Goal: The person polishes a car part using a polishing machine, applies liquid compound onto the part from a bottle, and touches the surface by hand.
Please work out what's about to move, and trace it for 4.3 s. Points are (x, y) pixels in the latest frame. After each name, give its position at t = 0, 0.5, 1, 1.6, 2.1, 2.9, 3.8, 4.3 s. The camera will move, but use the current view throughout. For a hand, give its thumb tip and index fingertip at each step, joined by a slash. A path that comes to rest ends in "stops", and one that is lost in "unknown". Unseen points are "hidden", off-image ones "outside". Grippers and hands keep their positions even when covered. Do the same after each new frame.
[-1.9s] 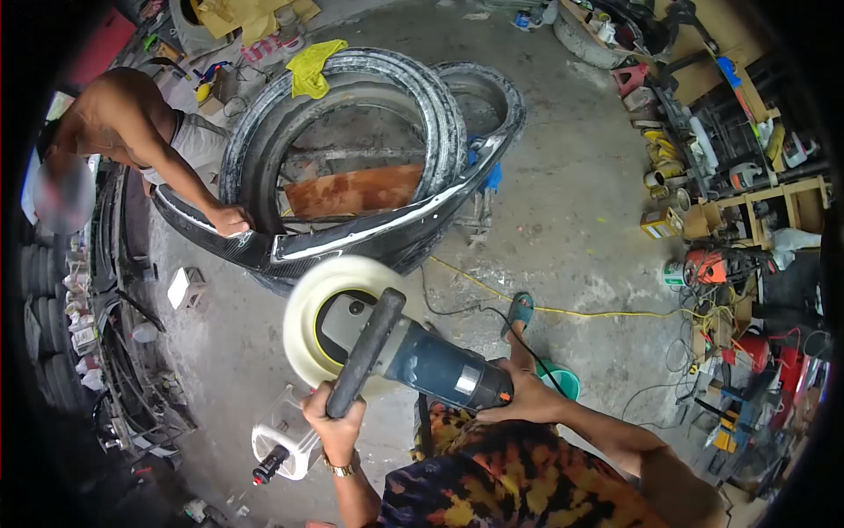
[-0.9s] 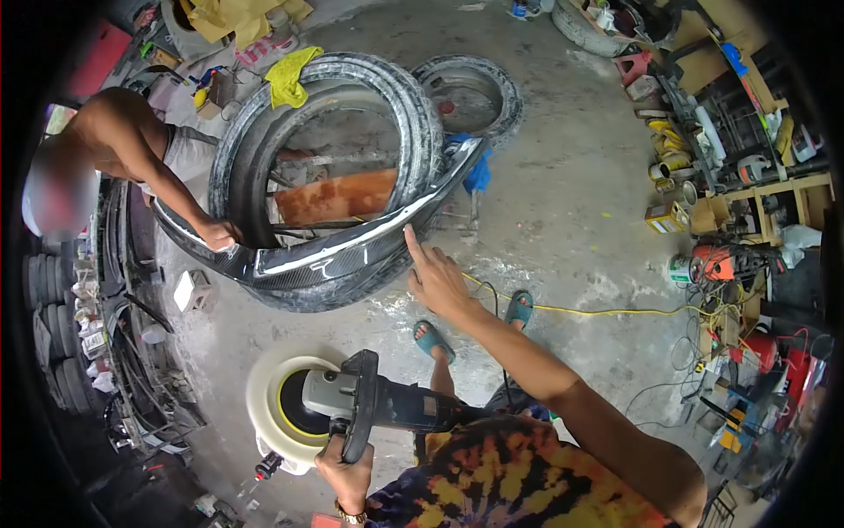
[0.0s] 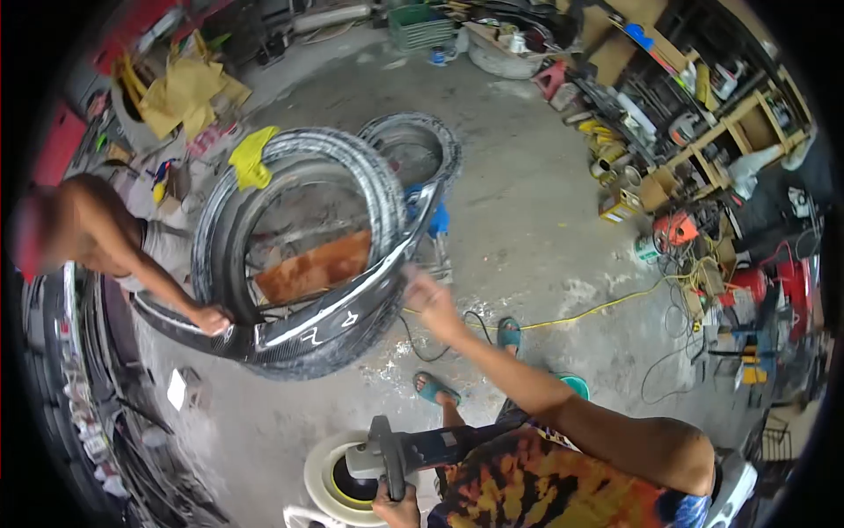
rotary polisher with cream buffing pad: (393, 457) (415, 444) (420, 433) (414, 439) (406, 409) (350, 401) (357, 395) (337, 415)
left hand: (405, 483)/(396, 480) (424, 469)/(413, 466) (433, 460)/(426, 462) (438, 464)/(430, 466) (417, 471)/(406, 477) (345, 449)/(334, 454) (358, 451)/(346, 456) (335, 466)/(327, 473)
right hand: (402, 297)/(396, 271) (448, 234)/(441, 208) (446, 246)/(445, 210) (358, 350)/(335, 329) (536, 424)/(517, 404) (464, 444)/(461, 394) (475, 442)/(472, 388) (451, 460)/(452, 403)

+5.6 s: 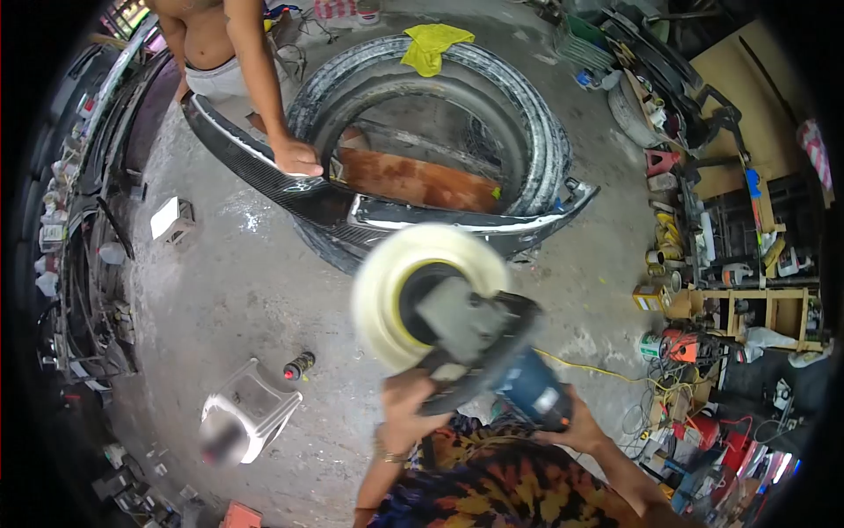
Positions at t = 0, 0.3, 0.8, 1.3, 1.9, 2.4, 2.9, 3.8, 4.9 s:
rotary polisher with cream buffing pad: (472, 330) (424, 328) (519, 326) (392, 331) (401, 324) (568, 317) (584, 307) (581, 302) (599, 293)
left hand: (448, 390)/(430, 387) (411, 390)/(397, 390) (496, 385)/(485, 382) (374, 386)/(359, 394) (382, 387)/(367, 385) (573, 363)/(566, 366) (603, 351)/(599, 352) (605, 346)/(607, 344) (639, 331)/(643, 319)
right hand: (532, 435)/(551, 385) (511, 426)/(525, 376) (559, 431)/(573, 390) (484, 421)/(497, 367) (498, 410)/(507, 357) (598, 404)/(598, 367) (611, 389)/(606, 355) (601, 382)/(598, 351) (609, 376)/(608, 341)

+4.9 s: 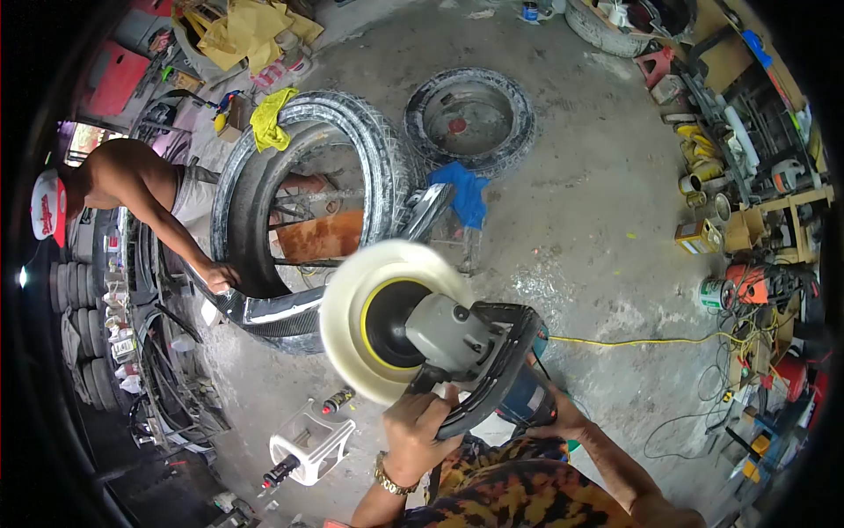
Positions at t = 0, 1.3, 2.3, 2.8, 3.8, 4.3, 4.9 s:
rotary polisher with cream buffing pad: (454, 341) (438, 356) (387, 382) (385, 387) (313, 398) (355, 392) (336, 400)
left hand: (462, 413)/(453, 401) (440, 427)/(425, 431) (365, 447)/(350, 453) (364, 455)/(351, 454) (297, 448)/(289, 451) (321, 451)/(310, 448) (308, 454)/(299, 454)
right hand: (526, 428)/(534, 377) (532, 424)/(530, 375) (483, 461)/(498, 408) (472, 470)/(489, 419) (406, 473)/(417, 428) (425, 486)/(455, 441) (411, 487)/(435, 442)

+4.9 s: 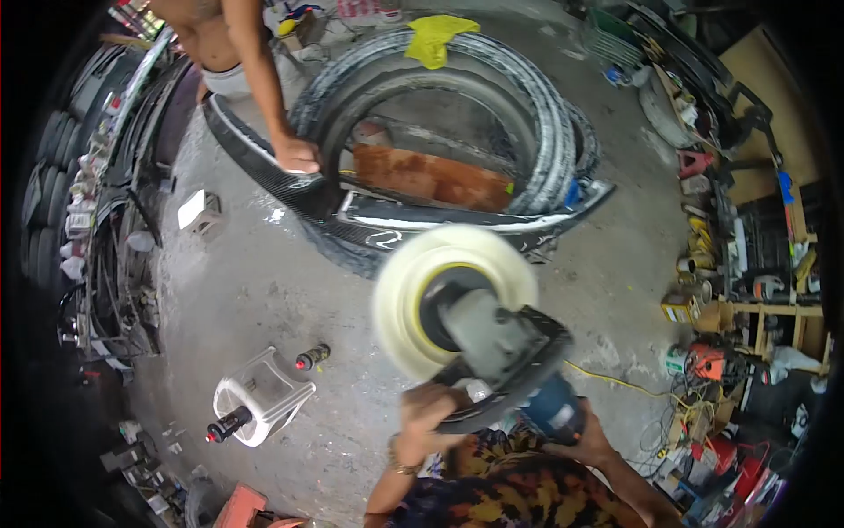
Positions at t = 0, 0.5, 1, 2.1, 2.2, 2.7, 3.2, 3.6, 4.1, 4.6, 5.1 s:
rotary polisher with cream buffing pad: (488, 341) (373, 333) (441, 336) (553, 329) (553, 330) (419, 347) (379, 336) (444, 344) (567, 332) (579, 321) (588, 301)
left hand: (461, 409)/(447, 409) (353, 392)/(339, 389) (414, 397)/(398, 403) (551, 406)/(547, 395) (550, 406)/(545, 397) (400, 404)/(387, 413) (355, 390)/(343, 401) (420, 401)/(402, 411) (582, 385)/(584, 384) (613, 366)/(620, 357) (638, 343)/(646, 330)
right hand: (541, 447)/(564, 398) (473, 421)/(493, 369) (514, 440)/(539, 391) (586, 426)/(599, 388) (589, 428)/(601, 389) (514, 430)/(533, 374) (481, 427)/(505, 370) (525, 435)/(544, 385) (587, 416)/(589, 376) (568, 409)/(563, 377) (558, 397)/(543, 371)

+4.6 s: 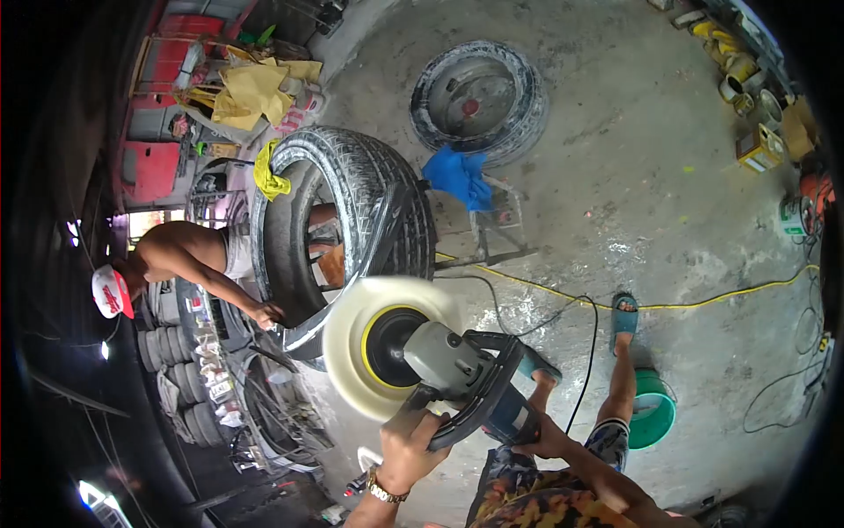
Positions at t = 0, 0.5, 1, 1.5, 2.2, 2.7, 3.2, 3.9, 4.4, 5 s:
rotary polisher with cream buffing pad: (443, 362) (441, 335) (441, 335) (449, 328) (469, 280) (452, 247) (456, 246) (442, 289) (416, 327) (418, 279)
left hand: (444, 428)/(439, 420) (470, 395)/(469, 376) (489, 380)/(486, 357) (492, 371)/(493, 349) (503, 327)/(507, 305) (493, 323)/(496, 298) (488, 317)/(492, 289) (466, 358)/(462, 341) (395, 399)/(378, 404) (399, 352)/(385, 353)
right hand: (511, 449)/(515, 404) (502, 433)/(497, 399) (494, 440)/(484, 425) (492, 435)/(486, 423) (497, 407)/(493, 398) (487, 401)/(485, 386) (496, 395)/(497, 387) (513, 411)/(512, 376) (549, 431)/(564, 354) (599, 381)/(583, 301)

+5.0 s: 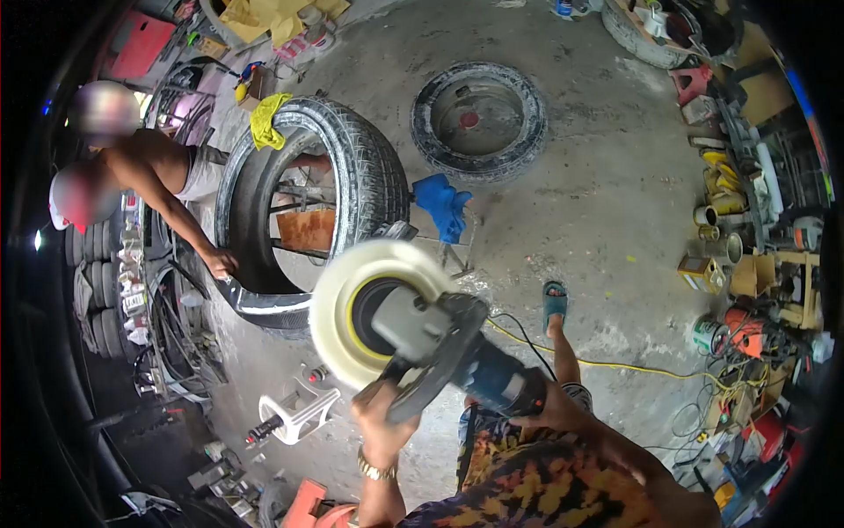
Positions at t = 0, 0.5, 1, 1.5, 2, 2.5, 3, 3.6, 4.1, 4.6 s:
rotary polisher with cream buffing pad: (422, 333) (395, 358) (428, 325) (360, 381) (378, 366) (383, 369) (397, 371) (323, 386) (350, 373) (331, 407)
left hand: (413, 390)/(407, 391) (393, 414)/(384, 419) (418, 412)/(401, 395) (353, 433)/(342, 438) (368, 425)/(358, 431) (384, 424)/(376, 424) (394, 426)/(385, 426) (318, 432)/(313, 438) (338, 433)/(327, 435) (323, 448)/(318, 454)
right hand: (513, 423)/(516, 371) (497, 422)/(498, 377) (512, 416)/(519, 367) (453, 438)/(455, 392) (485, 437)/(499, 378) (487, 448)/(511, 377) (498, 454)/(525, 390) (420, 442)/(427, 391) (449, 444)/(459, 391) (416, 454)/(420, 397)

